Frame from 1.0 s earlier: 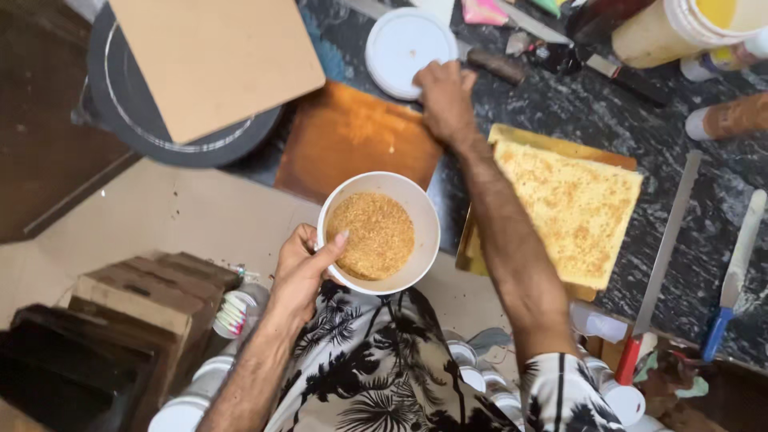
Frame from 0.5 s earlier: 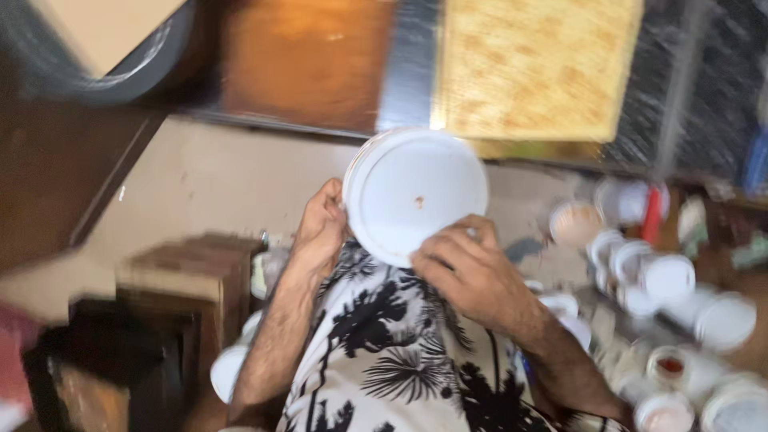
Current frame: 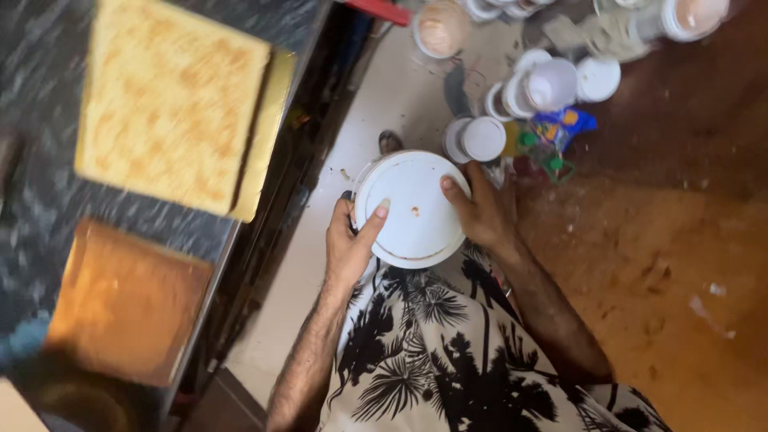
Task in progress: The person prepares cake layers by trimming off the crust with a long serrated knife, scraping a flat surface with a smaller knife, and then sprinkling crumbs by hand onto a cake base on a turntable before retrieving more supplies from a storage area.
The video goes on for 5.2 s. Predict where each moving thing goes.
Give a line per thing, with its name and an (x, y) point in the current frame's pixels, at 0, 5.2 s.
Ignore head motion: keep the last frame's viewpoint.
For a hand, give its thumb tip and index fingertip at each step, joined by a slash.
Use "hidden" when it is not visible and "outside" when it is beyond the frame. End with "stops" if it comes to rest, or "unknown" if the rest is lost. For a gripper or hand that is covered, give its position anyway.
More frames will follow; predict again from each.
white plastic tub of crumbs: (409, 212) (417, 64)
round white lid: (412, 209) (417, 62)
right hand: (446, 180)/(455, 170) (431, 61)/(424, 64)

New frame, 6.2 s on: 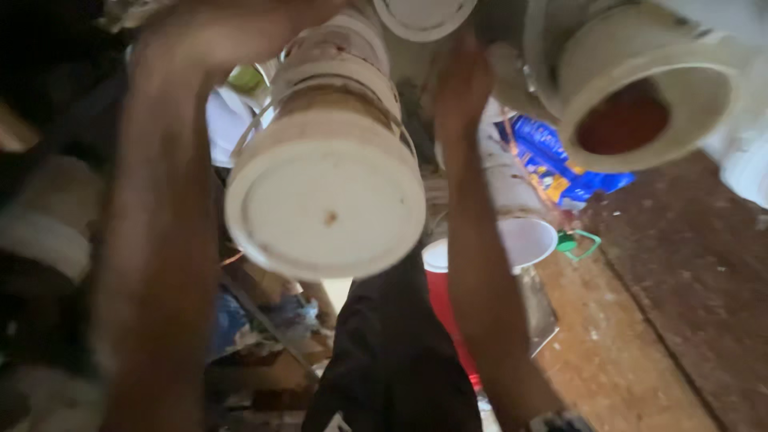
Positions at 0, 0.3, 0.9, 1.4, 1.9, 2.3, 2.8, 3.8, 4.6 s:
left hand: (328, 3)/outside (310, 131)/(315, 118) outside outside outside outside outside outside outside
right hand: (492, 65)/(470, 69) (542, 281)/(526, 302) unknown

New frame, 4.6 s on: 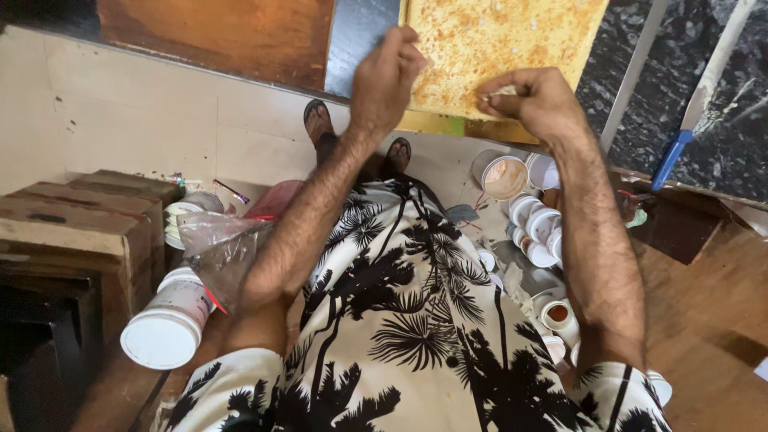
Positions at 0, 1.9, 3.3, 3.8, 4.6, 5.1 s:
brown square sponge layer: (216, 34) (216, 34) (216, 34) (228, 28) (347, 72) (533, 42)
left hand: (416, 51)/(409, 39) (432, 110)/(409, 73) (254, 108)/(246, 79) (143, 8)/outside (253, 59)/(243, 23) (430, 58)/(408, 23)

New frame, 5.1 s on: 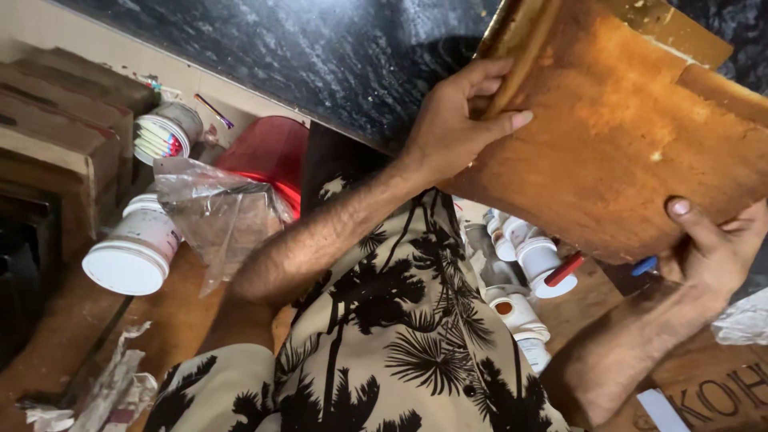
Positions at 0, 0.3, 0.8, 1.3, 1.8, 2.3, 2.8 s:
brown square sponge layer: (618, 132) (613, 117) (616, 99) (536, 100) (480, 61) outside outside
cream-topped cake base on gold board: (672, 38) (672, 38) (672, 38) (549, 146) (542, 137) (470, 58) outside
left hand: (521, 124)/(509, 66) (522, 113)/(499, 49) (505, 118)/(478, 45) (497, 85)/(474, 14) (461, 83)/(432, 28) (405, 97)/(325, 60) (382, 77)/(303, 28)
right hand: (670, 208)/(729, 158) (657, 164)/(717, 139) (530, 139)/(595, 83) (507, 163)/(566, 106) (624, 183)/(643, 163) (479, 169)/(480, 146) (577, 86)/(576, 32)

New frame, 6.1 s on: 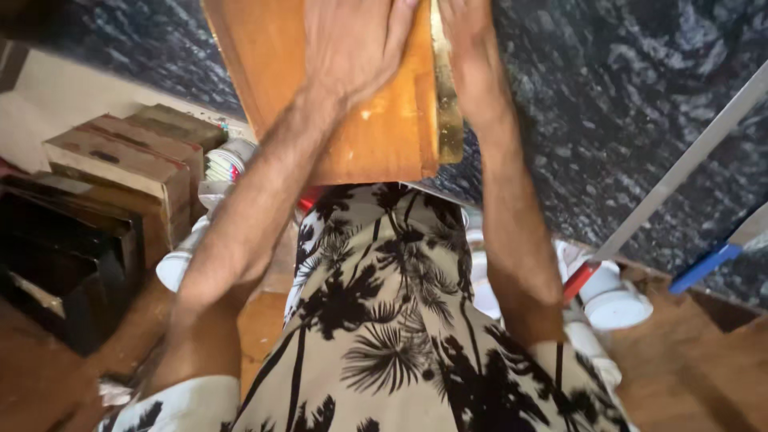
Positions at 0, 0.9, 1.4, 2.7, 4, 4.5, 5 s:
brown square sponge layer: (330, 72) (362, 63) (360, 61) (305, 69) (304, 72) (321, 60) (273, 24)
cream-topped cake base on gold board: (342, 74) (357, 64) (352, 58) (306, 69) (309, 71) (319, 64) (280, 36)
left hand: (410, 19)/(394, 11) (358, 72)/(326, 4) (316, 64)/outside (239, 77)/(180, 25) (385, 95)/(355, 38) (350, 216)/(274, 210) (215, 119)/(145, 74)
right hand: (454, 36)/outside (360, 103)/(422, 3) (351, 89)/outside (319, 54)/outside (402, 134)/(435, 54) outside (456, 107)/(443, 75)

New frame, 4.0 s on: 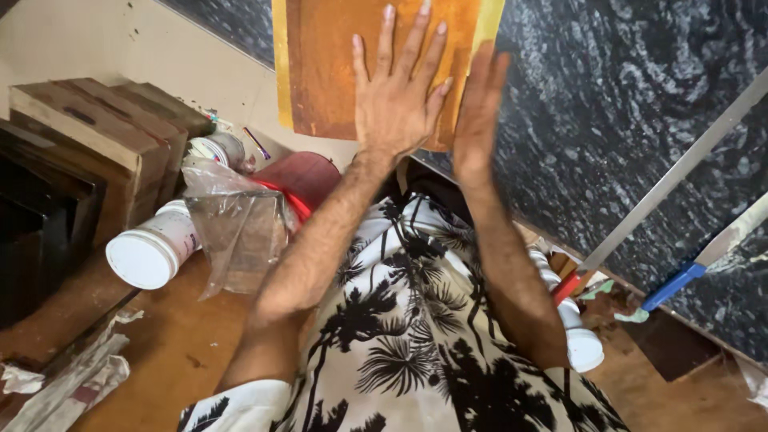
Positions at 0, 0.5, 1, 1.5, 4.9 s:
brown square sponge layer: (378, 54) (385, 54) (359, 8) (370, 8) outside
cream-topped cake base on gold board: (382, 54) (383, 57) (362, 20) (372, 16) (389, 16)
left hand: (449, 85)/(439, 27) (389, 196)/(316, 176) (287, 73)/(225, 24) (292, 31)/outside unknown
right hand: (466, 115)/(497, 60) outside (504, 110)/(497, 82) (458, 32)/outside (470, 126)/(496, 114)

